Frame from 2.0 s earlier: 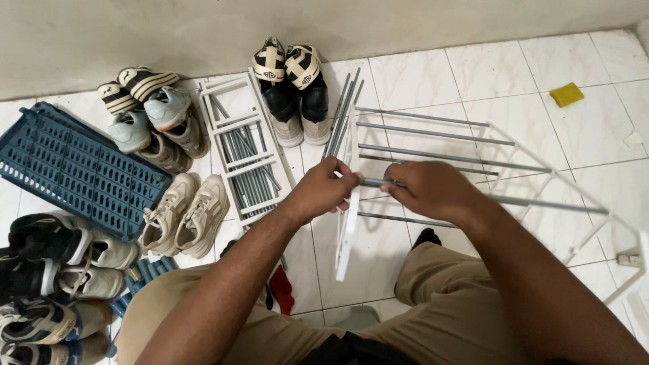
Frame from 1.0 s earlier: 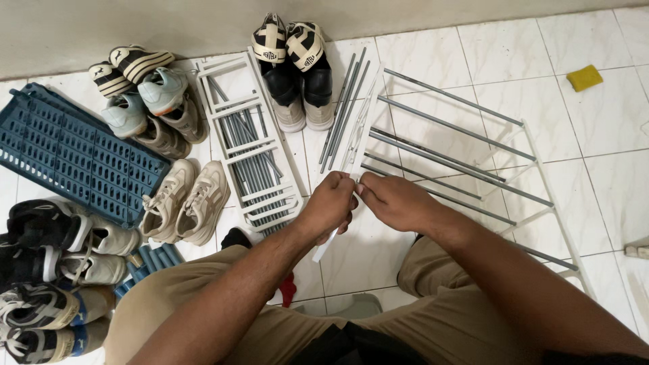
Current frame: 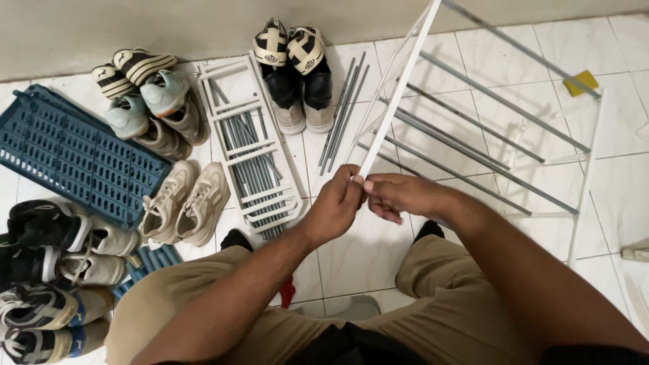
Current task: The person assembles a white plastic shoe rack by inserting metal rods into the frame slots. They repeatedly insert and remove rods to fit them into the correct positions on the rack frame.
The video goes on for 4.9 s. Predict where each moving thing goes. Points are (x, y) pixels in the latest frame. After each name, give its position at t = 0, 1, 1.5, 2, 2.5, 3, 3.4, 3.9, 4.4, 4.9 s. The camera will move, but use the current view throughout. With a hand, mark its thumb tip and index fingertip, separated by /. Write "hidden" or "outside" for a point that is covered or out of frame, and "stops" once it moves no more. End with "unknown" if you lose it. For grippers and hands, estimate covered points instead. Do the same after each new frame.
white plastic shoe rack with gray rods: (477, 137) (466, 137) (460, 139) (462, 139) (452, 143) (439, 161) (443, 161) (448, 159) (459, 158) (461, 167)
left hand: (359, 179)/(365, 179) (363, 168)/(369, 174) (363, 166)/(366, 173) (366, 170)/(366, 190) (366, 171)/(370, 187) (370, 180)/(368, 210) (375, 174)/(381, 196) (387, 165)/(390, 193) (392, 160)/(387, 189) (391, 153)/(389, 183)
right hand: (368, 184)/(372, 205) (369, 178)/(378, 200) (370, 184)/(378, 202) (368, 188)/(383, 206) (368, 187)/(382, 205) (382, 201)/(388, 218) (384, 210)/(392, 211) (396, 194)/(403, 208) (398, 182)/(411, 205) (396, 186)/(400, 192)

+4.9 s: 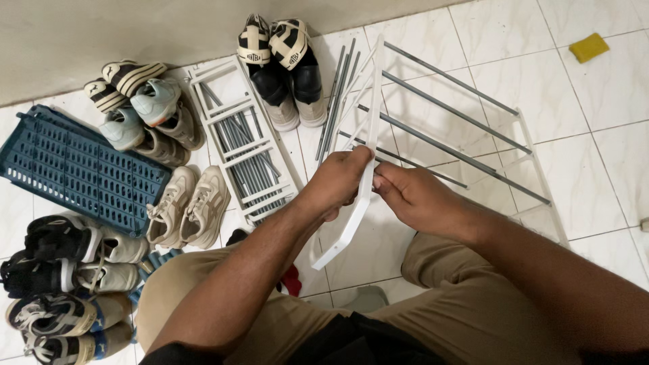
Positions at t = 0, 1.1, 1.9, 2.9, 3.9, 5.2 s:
white plastic shoe rack with gray rods: (441, 157) (490, 177) (488, 151) (590, 119) (465, 90) (508, 141)
gray metal rod: hidden (523, 163) (481, 97) (470, 112) (468, 126) (572, 178)
left hand: (367, 149)/(368, 180) (374, 131)/(385, 143) (341, 108)/(350, 120) (352, 163)/(353, 154) (394, 142)/(391, 122) (386, 125)/(369, 151)
right hand: (376, 182)/(382, 188) (381, 145)/(377, 126) (545, 93)/(526, 107) (505, 63)/(519, 40) (416, 137)/(417, 138) (389, 151)/(413, 151)

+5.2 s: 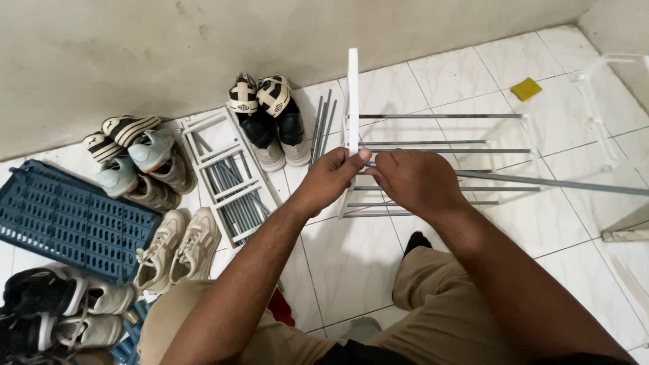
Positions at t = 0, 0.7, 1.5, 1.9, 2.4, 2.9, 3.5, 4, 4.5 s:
white plastic shoe rack with gray rods: (461, 157) (444, 168) (438, 164) (440, 164) (436, 165) (440, 161) (431, 160) (471, 157) (485, 151)
gray metal rod: (512, 179) (476, 189) (462, 182) (474, 196) (467, 185) (472, 177) (486, 179) (416, 103) (409, 160)
left hand: (366, 152)/(353, 176) (355, 178)/(342, 193) (350, 151)/(330, 149) (353, 159)/(334, 153) (354, 157)/(335, 154) (354, 162)/(345, 160) (331, 149)/(334, 161) (379, 129)/(363, 127) (395, 114)/(376, 110)
right hand: (370, 173)/(390, 172) (353, 185)/(365, 194) (349, 185)/(366, 182) (350, 185)/(364, 196) (351, 190)/(366, 185) (359, 191)/(375, 188) (387, 158)/(404, 165) (415, 112)/(420, 129) (411, 119)/(411, 128)

